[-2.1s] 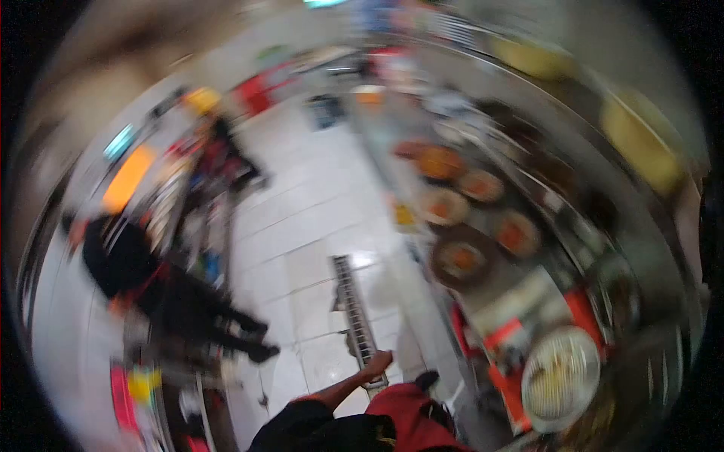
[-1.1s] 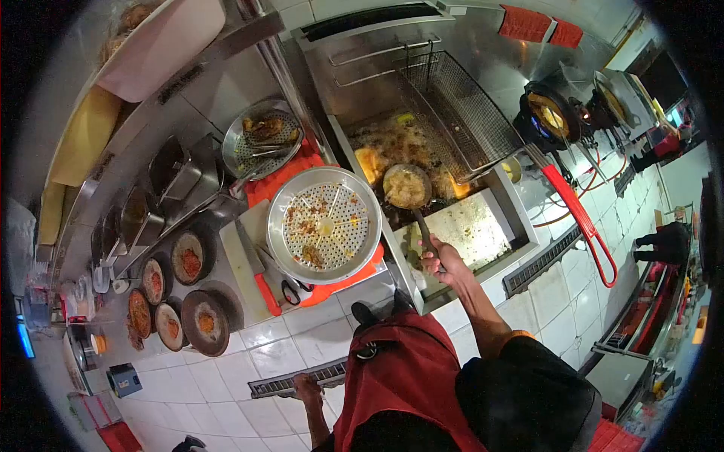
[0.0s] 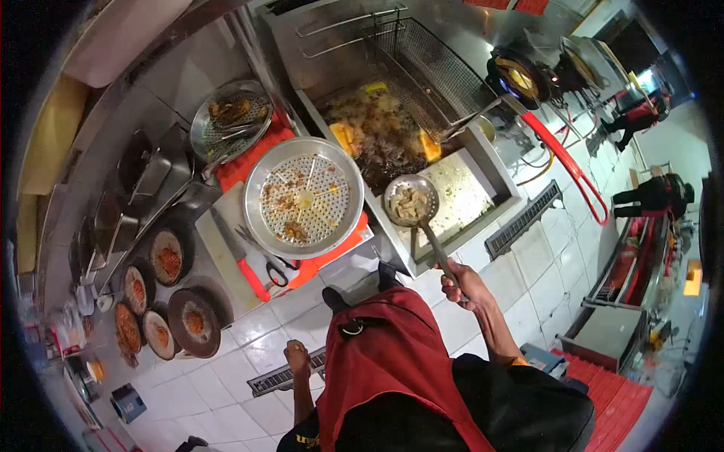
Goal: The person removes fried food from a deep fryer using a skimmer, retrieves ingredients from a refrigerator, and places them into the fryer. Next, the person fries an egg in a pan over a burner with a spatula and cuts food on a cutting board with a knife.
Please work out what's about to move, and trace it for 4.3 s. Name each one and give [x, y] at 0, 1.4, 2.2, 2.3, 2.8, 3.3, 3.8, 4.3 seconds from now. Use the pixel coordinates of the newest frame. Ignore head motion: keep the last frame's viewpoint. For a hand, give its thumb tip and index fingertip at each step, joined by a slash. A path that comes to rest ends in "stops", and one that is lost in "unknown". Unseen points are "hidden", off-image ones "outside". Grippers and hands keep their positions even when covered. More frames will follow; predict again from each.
metal skimmer with dark handle: [424, 225] [305, 214] [297, 201] [298, 203] [314, 182] [315, 203] [295, 215] [291, 209]
bunch of small pale fried pieces: [409, 203] [289, 195] [285, 209] stops
left hand: [303, 345]/[301, 345] [250, 243]/[241, 215] [236, 254]/[234, 250] [236, 270]/[235, 268] [281, 365]/[285, 363] [269, 374]/[279, 370] [251, 238]/[240, 203] [265, 225]/[256, 201]
right hand: [452, 258]/[438, 268] [344, 274]/[348, 265] [340, 267]/[345, 253] [340, 266]/[345, 253] [348, 257]/[353, 243] [338, 271]/[346, 260] [332, 282]/[338, 272] [333, 272]/[338, 258]

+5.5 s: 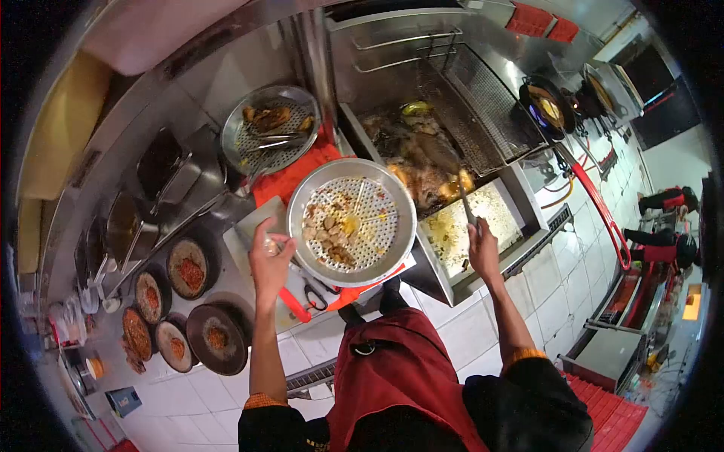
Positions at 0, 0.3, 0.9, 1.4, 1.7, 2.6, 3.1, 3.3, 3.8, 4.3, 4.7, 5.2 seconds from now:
metal skimmer with dark handle: [457, 179] [439, 189] [435, 200] [443, 200] [444, 196] [449, 210] [480, 251] [478, 241] [388, 191] [408, 183] [370, 175] [263, 114]
golden fried slab with a lengthwise groove: [399, 176] [399, 176] [404, 185] [411, 186] [411, 175] [415, 197] [449, 227] [441, 214] [341, 197] [340, 202] [344, 193] [344, 193]
small dark fried piece: hidden hidden hidden hidden hidden hidden hidden hidden [360, 184] [360, 174] [316, 165] hidden
left hand: [294, 245]/[277, 220] [285, 252]/[266, 231] [285, 302]/[273, 292] [371, 227]/[374, 214] [340, 262]/[343, 249] [309, 298]/[308, 289] [290, 297]/[290, 289] [287, 280]/[287, 273] [357, 219]/[332, 198] [346, 222]/[323, 206] [324, 232]/[312, 224] [270, 350]/[259, 351]
right hand: [472, 225]/[475, 222] [453, 212]/[456, 215] [454, 214]/[449, 219] [468, 217]/[461, 226] [469, 218]/[457, 222] [467, 249]/[459, 253] [512, 285]/[495, 288] [521, 292]/[500, 295] [428, 239]/[428, 253] [458, 225]/[441, 233] [434, 225]/[408, 235] [290, 157]/[298, 149]

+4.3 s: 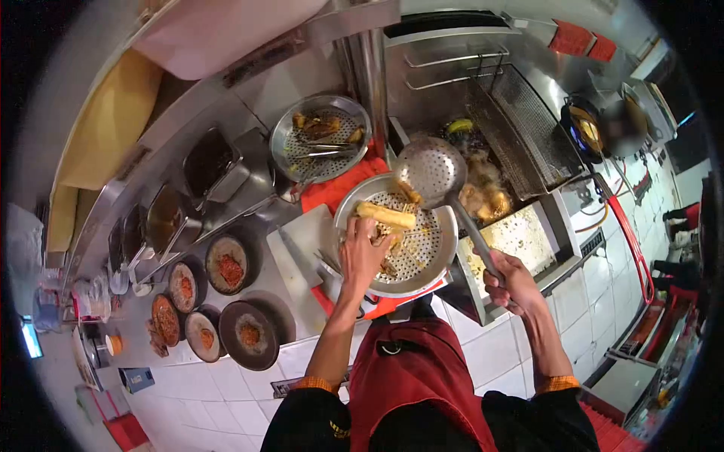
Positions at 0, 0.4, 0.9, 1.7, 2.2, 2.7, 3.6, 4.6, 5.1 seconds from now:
metal skimmer with dark handle: [455, 205] [421, 196] [317, 125] [513, 209] [518, 203] [507, 193] [492, 217] [507, 230] [501, 240]
flat golden fried slab: [494, 206] [494, 206] [494, 206] [494, 206] [478, 214] [474, 215] [464, 214] [477, 211] [468, 222]
small dark fried piece: [409, 192] [370, 182] hidden hidden hidden hidden hidden hidden hidden
small white wad: hidden hidden [296, 364] [370, 361] [409, 371] [411, 379] [411, 374] hidden hidden
left hand: [392, 236]/[371, 219] [372, 245]/[360, 236] [304, 351]/[293, 351] [387, 359]/[380, 354] [423, 362]/[417, 360] stops
right hand: [498, 249]/[481, 255] [477, 249]/[452, 256] [342, 169]/[350, 162] [529, 266]/[539, 262] [546, 219]/[550, 223] [536, 217]/[539, 213] [516, 227]/[514, 237] [536, 263]/[527, 262] unknown

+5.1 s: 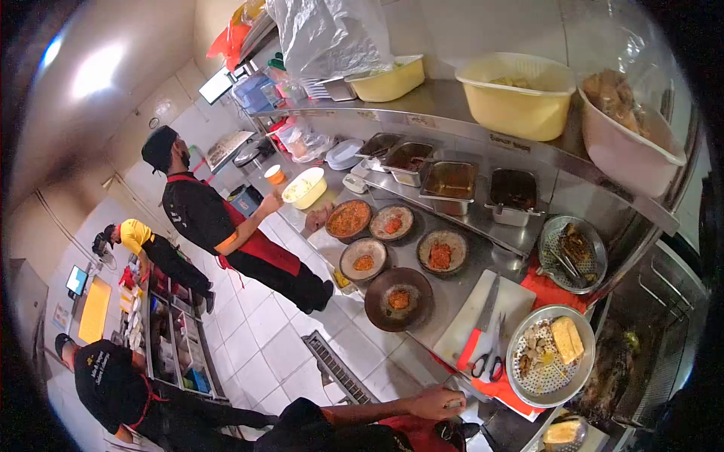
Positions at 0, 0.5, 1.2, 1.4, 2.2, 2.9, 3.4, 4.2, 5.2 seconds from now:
metal skimmer with dark handle: [587, 420] [582, 418] [600, 352] [602, 400] [613, 383] [595, 396] [605, 358] [613, 364] [587, 398]
flat golden fried slab: [585, 391] [577, 388] [556, 355] [556, 355] [556, 355] [556, 355] [556, 355] [556, 355] [555, 362]
oblong orange-brown fried stick: hidden hidden hidden hidden hidden hidden hidden [625, 338] [596, 376]
oblong orange-brown fried stick: hidden hidden hidden hidden hidden hidden hidden [612, 340] [584, 376]

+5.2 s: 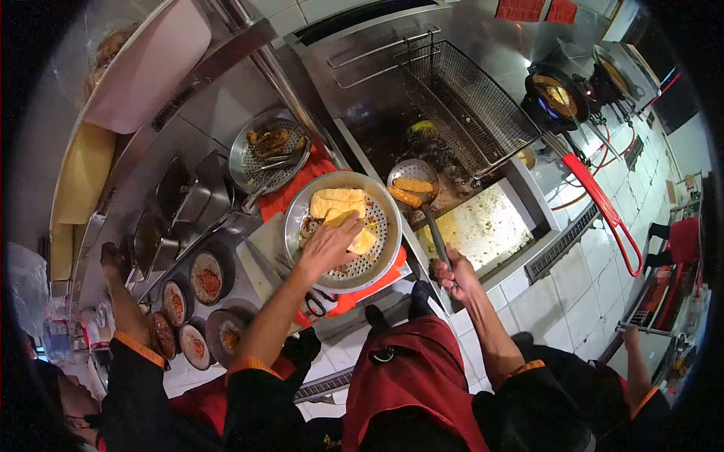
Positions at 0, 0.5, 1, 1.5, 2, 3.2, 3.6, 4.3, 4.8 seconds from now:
metal skimmer with dark handle: [427, 210] [432, 221] [424, 215] [389, 246] [444, 184] [474, 185] [459, 190] [464, 189] [459, 201]
oblong orange-brown fried stick: [413, 185] [418, 192] [418, 175] [386, 198] [359, 219] stops
oblong orange-brown fried stick: [405, 198] [407, 201] [403, 184] [380, 217] stops
browned fried chicken piece: hidden hidden hidden hidden hidden [439, 198] [428, 197] [435, 186] [428, 187]
small white wad: hidden hidden [299, 286] [280, 332] [273, 343] [378, 373] [378, 373] [375, 374] [369, 372]
left hand: [353, 253]/[360, 222] [368, 240]/[364, 212] [312, 280]/[304, 268] [291, 324]/[284, 313] [283, 336]/[276, 326] [386, 363]/[379, 360] [387, 363]/[380, 361] [386, 365]/[378, 363] [379, 364]/[376, 361]
right hand: [448, 246]/[443, 251] [450, 256]/[443, 259] [450, 274]/[437, 290] [395, 302]/[407, 291] [469, 239]/[477, 231] [496, 185]/[499, 193] [487, 185]/[492, 197] [500, 190]/[501, 204] [495, 223]/[491, 237]

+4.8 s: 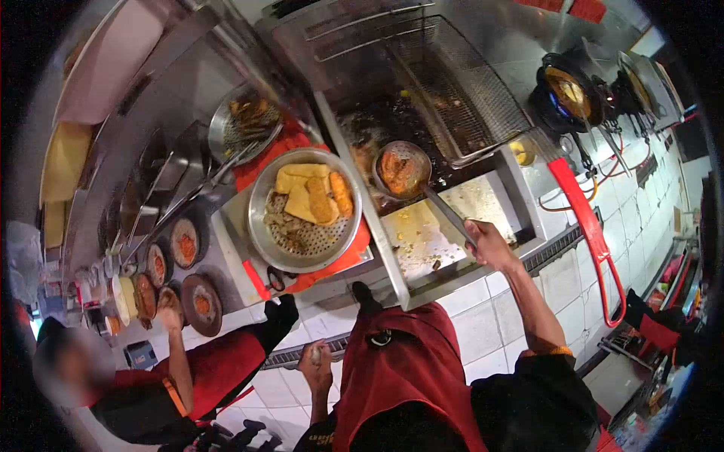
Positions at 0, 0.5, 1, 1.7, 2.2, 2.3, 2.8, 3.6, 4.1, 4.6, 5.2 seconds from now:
metal skimmer with dark handle: [429, 192] [397, 220] [430, 233] [450, 261] [299, 233] [266, 209] [242, 122] [402, 206] [430, 168] [408, 181] [415, 182]
browned fried chicken piece: [399, 172] [380, 187] [388, 210] [410, 239] [287, 206] [264, 181] [246, 110] stops
small white wad: [316, 355] [300, 356] [305, 342] [310, 338] [270, 350] [267, 353] [280, 351] [301, 348] hidden hidden hidden
left hand: [326, 349]/[324, 345] [309, 349]/[306, 341] [314, 337]/[312, 329] [319, 331]/[317, 325] [276, 342]/[274, 336] [272, 346]/[271, 341] [273, 363]/[273, 360] [309, 341]/[307, 335] [325, 349]/[323, 345] stops
right hand: [466, 222]/[461, 236] [410, 268]/[418, 257] [452, 278]/[448, 291] [485, 308]/[473, 313] [359, 279]/[354, 294] [324, 244]/[319, 260] [271, 151]/[261, 126] [440, 282]/[443, 258] [455, 195]/[455, 190] [437, 191]/[435, 200] [458, 203]/[456, 211]

